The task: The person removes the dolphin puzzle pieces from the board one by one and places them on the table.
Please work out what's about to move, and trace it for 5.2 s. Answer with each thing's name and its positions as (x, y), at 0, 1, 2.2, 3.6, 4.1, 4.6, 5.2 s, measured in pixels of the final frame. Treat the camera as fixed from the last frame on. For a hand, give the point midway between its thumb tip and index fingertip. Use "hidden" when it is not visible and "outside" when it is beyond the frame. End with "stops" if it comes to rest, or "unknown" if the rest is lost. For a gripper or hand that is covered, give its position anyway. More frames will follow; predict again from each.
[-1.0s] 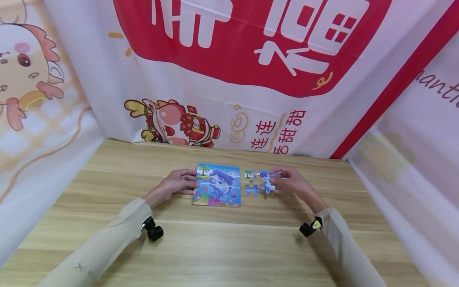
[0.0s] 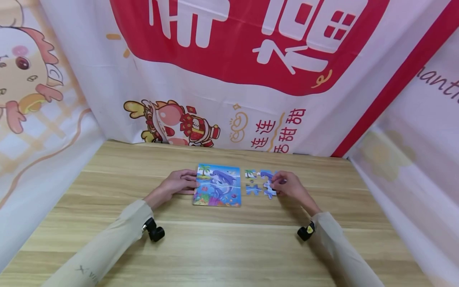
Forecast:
blue puzzle piece with dolphin tail: (235, 188) (235, 188) (235, 188) (233, 185) (236, 183) (250, 174) (275, 178)
right hand: (268, 183) (266, 180) (227, 181) (227, 187) (230, 183) (245, 172) (270, 175)

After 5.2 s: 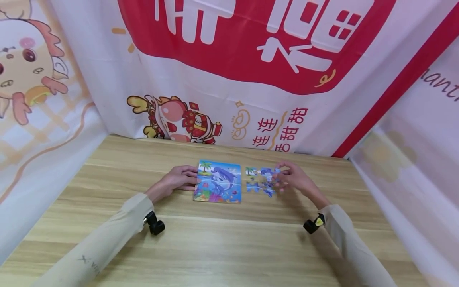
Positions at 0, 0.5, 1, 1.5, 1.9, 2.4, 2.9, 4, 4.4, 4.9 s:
blue puzzle piece with dolphin tail: (275, 176) (284, 187) stops
right hand: (271, 173) (283, 184) (282, 187) (282, 184) (266, 180) (238, 178) (209, 184) (202, 190) (203, 188) (206, 180)

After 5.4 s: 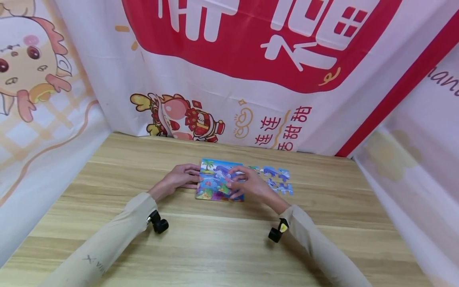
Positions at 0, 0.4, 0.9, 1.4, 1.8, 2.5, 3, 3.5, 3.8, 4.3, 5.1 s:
corner puzzle piece with green coral: (225, 190) (245, 191) (257, 200) (257, 201) stops
right hand: (224, 179) (242, 183) (255, 194) (255, 197) (254, 197) (252, 197) (242, 186) (226, 186) (220, 188) (214, 188) (213, 189)

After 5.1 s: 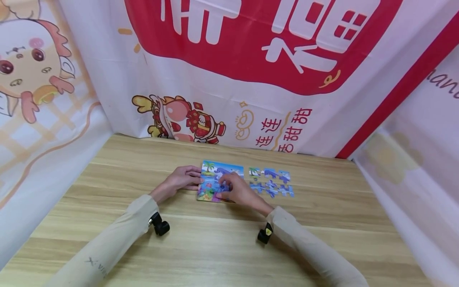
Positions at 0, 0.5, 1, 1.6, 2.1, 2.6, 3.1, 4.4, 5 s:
puzzle piece with purple coral: (218, 196) (220, 194) (227, 191) (255, 194) (270, 202) (276, 206) stops
right hand: (214, 190) (217, 187) (226, 183) (253, 188) (268, 195) (275, 200) (274, 199) (271, 192) (244, 186)

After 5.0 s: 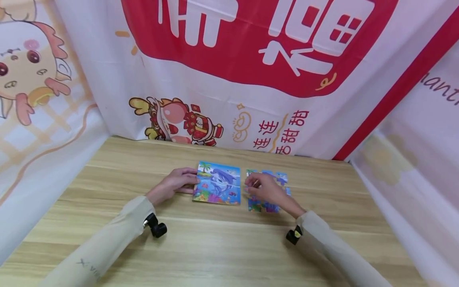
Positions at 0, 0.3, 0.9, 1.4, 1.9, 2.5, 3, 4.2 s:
blue corner puzzle piece with red fish: (233, 198) (233, 198) (231, 198) (231, 197) (232, 196) (239, 194) (267, 197) (290, 208)
right hand: (242, 188) (229, 190) (227, 195) (227, 194) (227, 190) (239, 186) (266, 189) (289, 202)

